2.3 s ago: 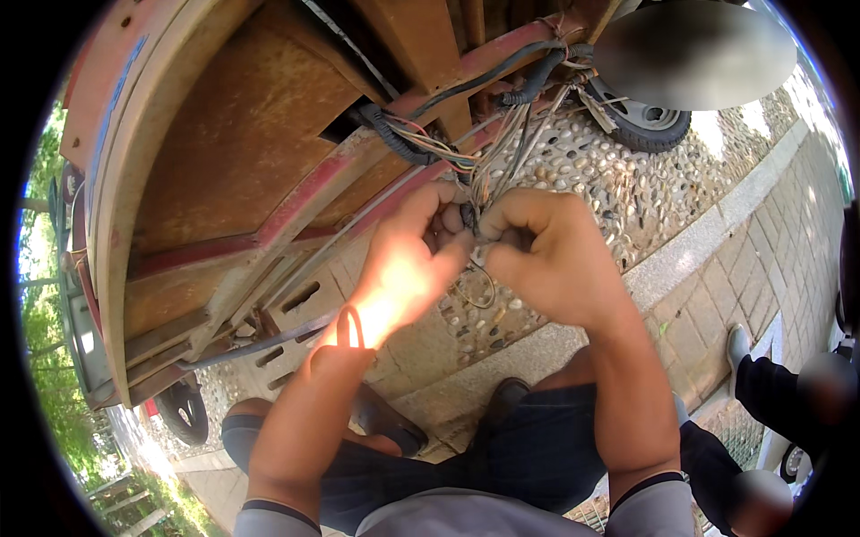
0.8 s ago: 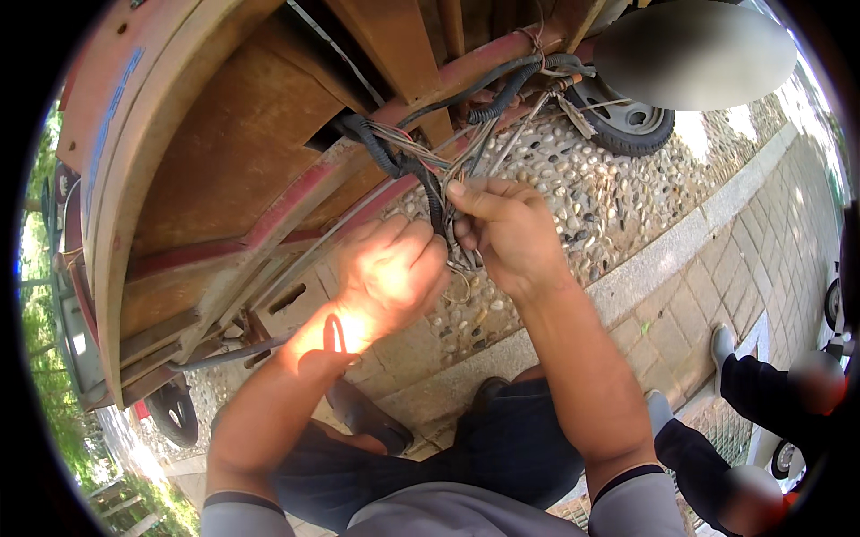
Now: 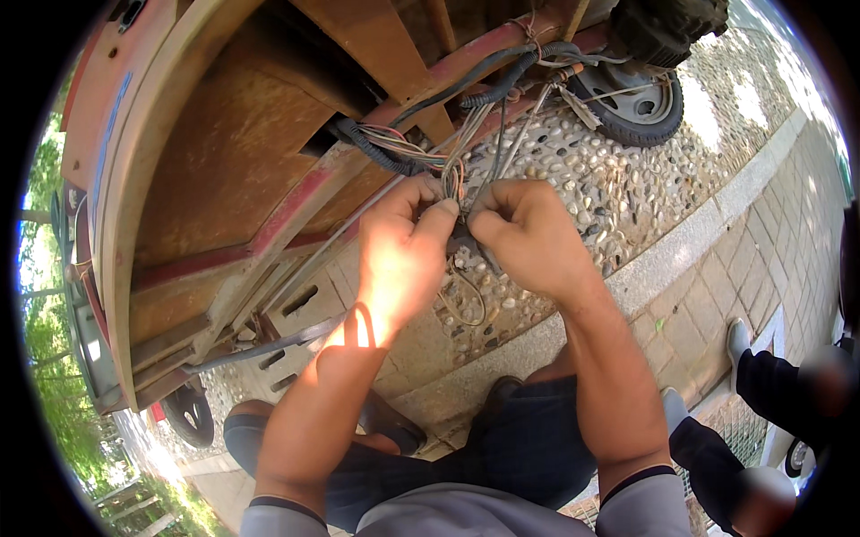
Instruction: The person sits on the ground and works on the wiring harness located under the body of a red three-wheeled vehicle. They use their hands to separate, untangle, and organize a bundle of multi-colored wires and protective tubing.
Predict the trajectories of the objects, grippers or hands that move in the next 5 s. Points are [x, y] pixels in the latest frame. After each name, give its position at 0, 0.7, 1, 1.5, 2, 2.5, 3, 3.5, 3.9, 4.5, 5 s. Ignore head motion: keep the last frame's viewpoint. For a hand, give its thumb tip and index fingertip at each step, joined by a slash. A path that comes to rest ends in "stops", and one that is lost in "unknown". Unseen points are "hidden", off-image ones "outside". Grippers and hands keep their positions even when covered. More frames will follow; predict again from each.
multi-colored wiring harness: [456, 188] [452, 183] [449, 183] [450, 180] [435, 171] [444, 171] [443, 168] [442, 167] [439, 168] [443, 172] [443, 181]
left hand: [450, 203]/[453, 206] [445, 202]/[445, 207] [427, 187]/[429, 191] [451, 213]/[451, 186] [428, 196]/[417, 197] [429, 205]/[444, 188] [419, 201]/[419, 193] [432, 201]/[407, 196] [424, 198]/[398, 201] [424, 207]/[410, 200] [429, 236]/[415, 232]
right hand: [477, 224]/[480, 226] [470, 200]/[473, 201] [485, 193]/[488, 198] [487, 181]/[478, 192] [474, 195]/[463, 202] [475, 181]/[472, 197] [478, 189]/[470, 196] [480, 165]/[472, 170] [479, 170]/[473, 178] [457, 196]/[461, 204] [464, 173]/[462, 194]

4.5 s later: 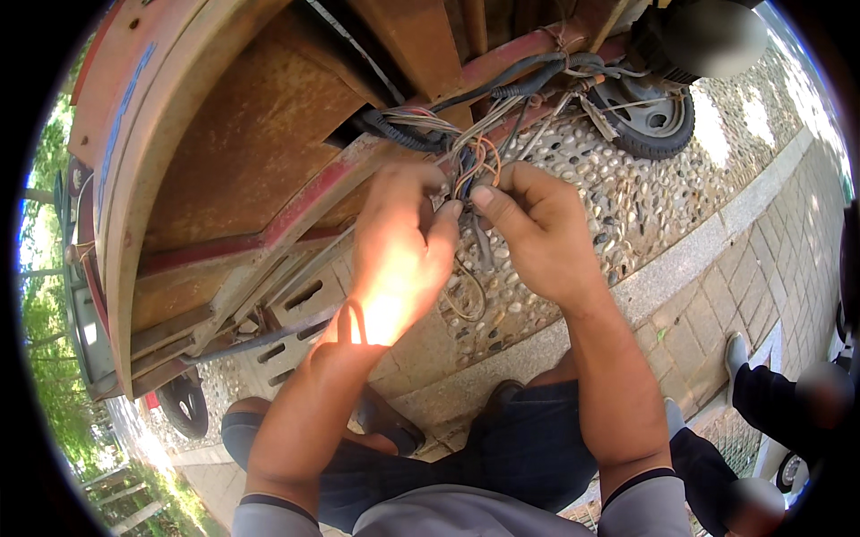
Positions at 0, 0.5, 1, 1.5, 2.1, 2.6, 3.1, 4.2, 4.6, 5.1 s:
multi-colored wiring harness: [469, 172] [468, 181] [461, 162] [516, 151] [521, 132] [539, 133] [485, 158] [481, 160] stops
left hand: [447, 206]/[435, 198] [450, 235]/[437, 230] [444, 241]/[434, 229] [498, 209]/[481, 202] [512, 194]/[496, 164] [515, 202]/[505, 171] [474, 209]/[455, 187] [472, 204]/[469, 205] [463, 211]/[464, 209] [465, 213]/[471, 203]
right hand: [483, 197]/[485, 205] [491, 174]/[486, 195] [503, 153]/[492, 173] [533, 170]/[530, 171] [530, 170]/[532, 170] [558, 165]/[553, 158] [540, 160]/[526, 172] [525, 163]/[523, 185] [535, 173]/[534, 195] [523, 206]/[529, 224]

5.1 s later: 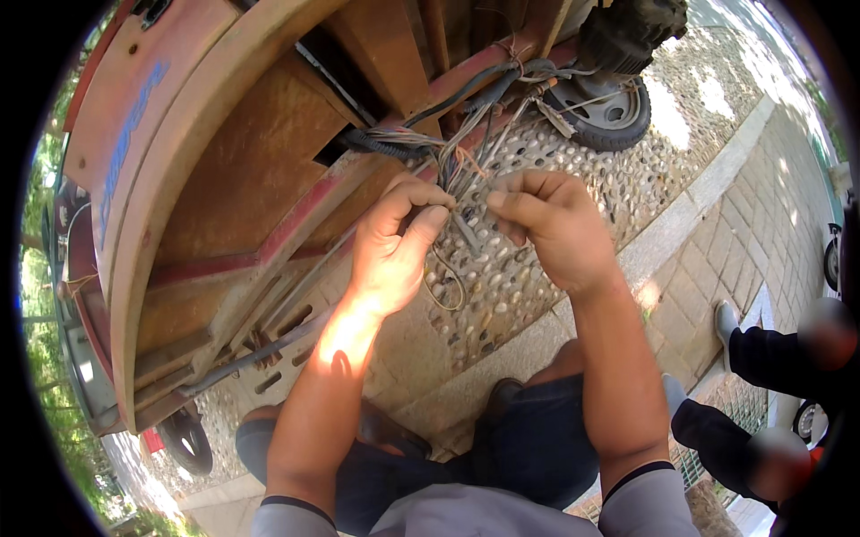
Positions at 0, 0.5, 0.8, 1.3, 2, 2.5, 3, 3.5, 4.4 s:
multi-colored wiring harness: [453, 168] [470, 157] [445, 158] [455, 173] [435, 168] [429, 172] stops
left hand: [444, 212]/[448, 202] [455, 182]/[477, 166] [440, 158]/[456, 147] [449, 164]/[455, 153] [430, 155]/[432, 144] [419, 162]/[425, 145] [411, 195]/[403, 186] [390, 172]/[384, 152] [353, 162]/[354, 150]
right hand: [494, 198]/[501, 214] [500, 194]/[506, 214] [505, 237]/[505, 268] [485, 184]/[492, 163] [501, 213]/[501, 237] [497, 223]/[493, 219] [497, 210]/[481, 197] [444, 186]/[442, 169] [451, 204]/[440, 185]

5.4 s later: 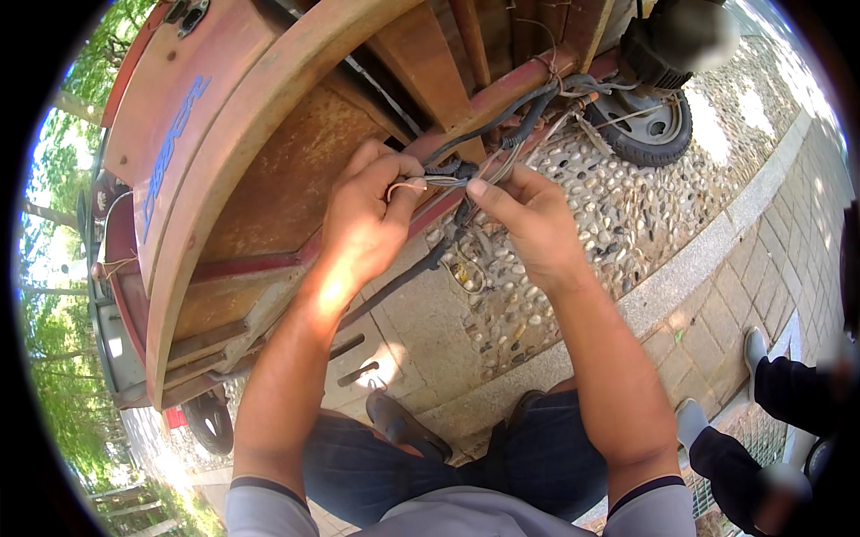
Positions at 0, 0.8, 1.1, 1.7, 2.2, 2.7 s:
black corrugated tube with wire: [528, 122] [536, 128] [563, 127] [554, 139] [538, 121] [538, 121]
left hand: [414, 183]/[416, 176] [407, 186]/[406, 180] [407, 185]/[408, 179] [406, 189]/[410, 180] [397, 212]/[396, 201] [368, 213]/[367, 204]
right hand: [475, 189]/[473, 181] [557, 176]/[543, 206] [650, 165]/[635, 186] [603, 158]/[595, 190] [507, 220]/[512, 210] [481, 205]/[482, 205]

